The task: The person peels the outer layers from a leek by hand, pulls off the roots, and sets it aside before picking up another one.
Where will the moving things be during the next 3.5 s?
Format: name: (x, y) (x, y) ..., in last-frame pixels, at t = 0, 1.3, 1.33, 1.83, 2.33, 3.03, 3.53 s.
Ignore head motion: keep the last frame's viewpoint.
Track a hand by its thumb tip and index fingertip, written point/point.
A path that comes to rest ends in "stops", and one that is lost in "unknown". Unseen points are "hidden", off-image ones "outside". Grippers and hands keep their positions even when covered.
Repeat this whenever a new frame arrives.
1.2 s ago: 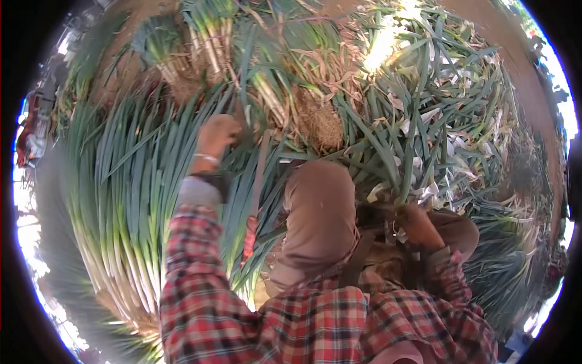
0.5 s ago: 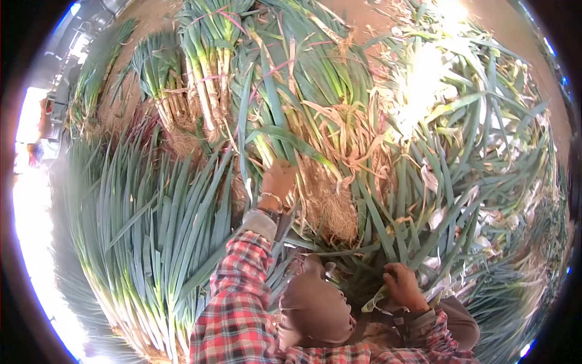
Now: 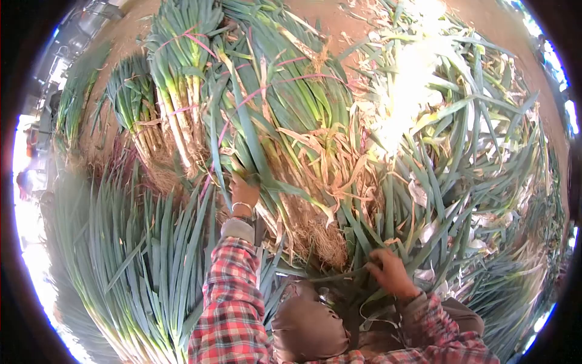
large leek with roots: (284, 33) (284, 33) (284, 33) (284, 33) (284, 33) (333, 181) (336, 242)
pink plastic tie: (293, 79) (316, 125) (312, 130) (280, 184) (171, 113) hidden hidden
left hand: (254, 183)/(236, 173) (334, 134)/(330, 125) (328, 143)/(324, 131) (272, 185)/(271, 182) (246, 107)/(245, 104) (381, 300)/(382, 287) (410, 345)/(408, 323)
right hand: (371, 267)/(375, 255) (376, 230)/(379, 224) (376, 230)/(379, 224) (377, 226)/(380, 223) (376, 229)/(380, 226) (373, 237)/(363, 231) outside/(404, 345)

